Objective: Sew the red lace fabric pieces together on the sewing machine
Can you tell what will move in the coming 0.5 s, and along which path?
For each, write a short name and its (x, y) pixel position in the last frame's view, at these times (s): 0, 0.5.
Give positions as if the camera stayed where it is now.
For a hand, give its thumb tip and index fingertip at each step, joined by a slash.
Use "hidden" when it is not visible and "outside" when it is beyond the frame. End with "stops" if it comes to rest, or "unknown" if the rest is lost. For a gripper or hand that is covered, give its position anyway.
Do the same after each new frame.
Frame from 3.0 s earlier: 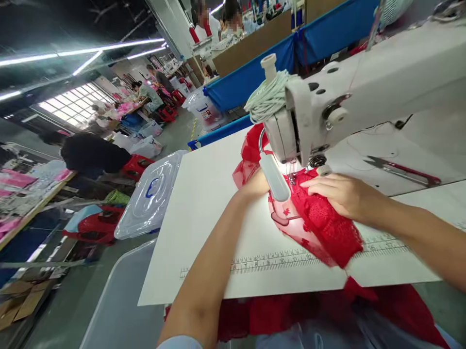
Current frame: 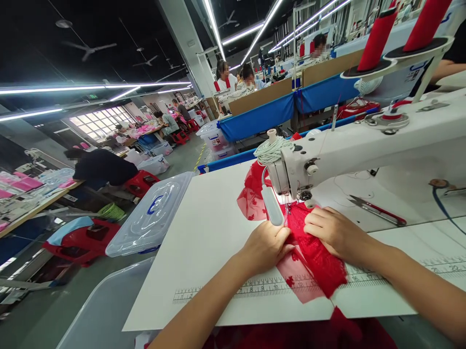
left hand: (298, 245)/(287, 241) (297, 254)/(295, 234)
right hand: (322, 232)/(313, 240) (341, 249)/(306, 236)

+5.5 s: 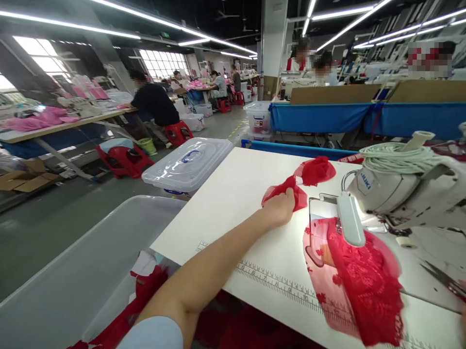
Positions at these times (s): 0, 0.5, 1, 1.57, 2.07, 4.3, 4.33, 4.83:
red lace and mesh piece: (285, 195) (187, 191) hidden hidden hidden hidden hidden hidden
red and black thread snips: hidden hidden (454, 288) outside stops
left hand: (293, 213)/(289, 205) (187, 195)/(183, 188) (233, 205)/(245, 196) (351, 278)/(339, 263) (344, 273)/(342, 253) (335, 225)/(339, 222) (335, 225)/(339, 222) (332, 246)/(326, 262)

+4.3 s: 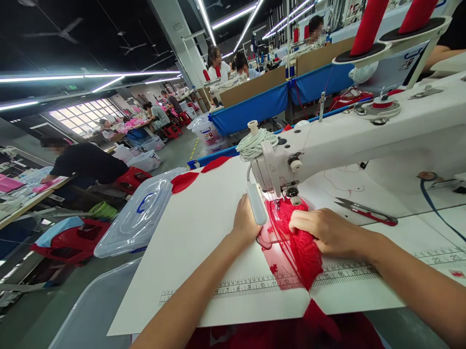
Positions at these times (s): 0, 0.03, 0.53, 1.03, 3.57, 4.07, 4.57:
red lace and mesh piece: (293, 242) (294, 244) (295, 241) (291, 242) (300, 210) (298, 222) (296, 235)
left hand: (266, 211)/(271, 205) (266, 211)/(271, 205) (266, 232)/(269, 247) (266, 231)/(271, 240) (283, 220)/(280, 222) unknown
right hand: (310, 237)/(301, 239) (312, 237)/(298, 237) (298, 230)/(300, 235) (306, 230)/(286, 226) (308, 191)/(310, 192) unknown

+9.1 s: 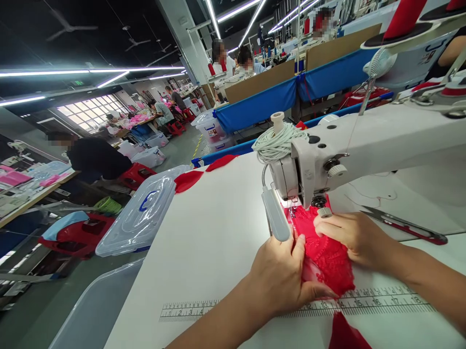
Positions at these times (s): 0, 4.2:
red lace and mesh piece: (324, 252) (320, 216)
left hand: (349, 303)/(304, 242) (293, 223)/(293, 233)
right hand: (330, 231)/(324, 243) (344, 211)/(331, 202)

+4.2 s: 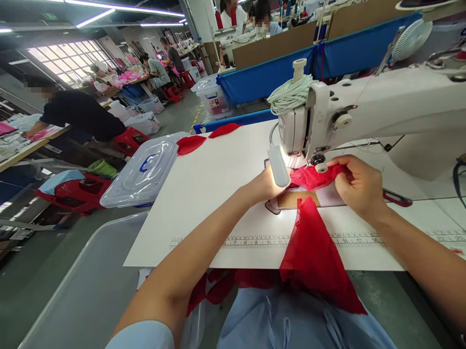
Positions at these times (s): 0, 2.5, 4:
red lace and mesh piece: (313, 176) (307, 195) (303, 193)
left hand: (288, 182)/(288, 187) (312, 226)/(295, 193) (307, 222)/(291, 189)

